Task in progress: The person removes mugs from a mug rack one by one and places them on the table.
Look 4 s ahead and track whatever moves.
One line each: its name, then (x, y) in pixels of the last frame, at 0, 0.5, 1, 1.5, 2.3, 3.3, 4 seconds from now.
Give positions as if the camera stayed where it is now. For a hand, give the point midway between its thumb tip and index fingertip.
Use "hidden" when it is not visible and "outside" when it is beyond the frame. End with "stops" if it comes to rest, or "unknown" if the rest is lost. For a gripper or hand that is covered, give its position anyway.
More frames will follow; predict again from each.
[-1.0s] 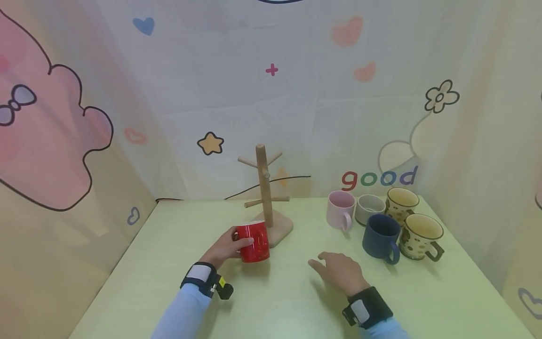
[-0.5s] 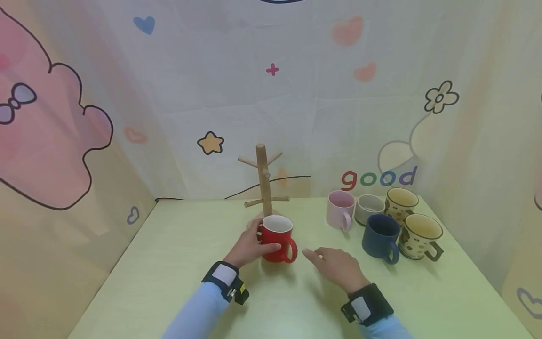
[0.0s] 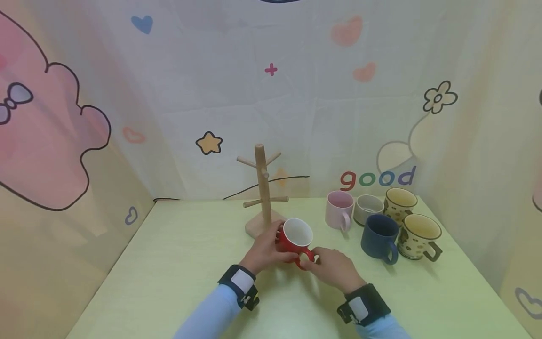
red mug with white interior: (294, 240) (301, 242) (301, 243) (307, 244) (331, 236) (345, 238) (345, 238)
left hand: (296, 233) (301, 235) (302, 235) (289, 241) (253, 252) stops
right hand: (307, 256) (307, 251) (310, 251) (317, 249) (339, 244) (352, 248) (352, 249)

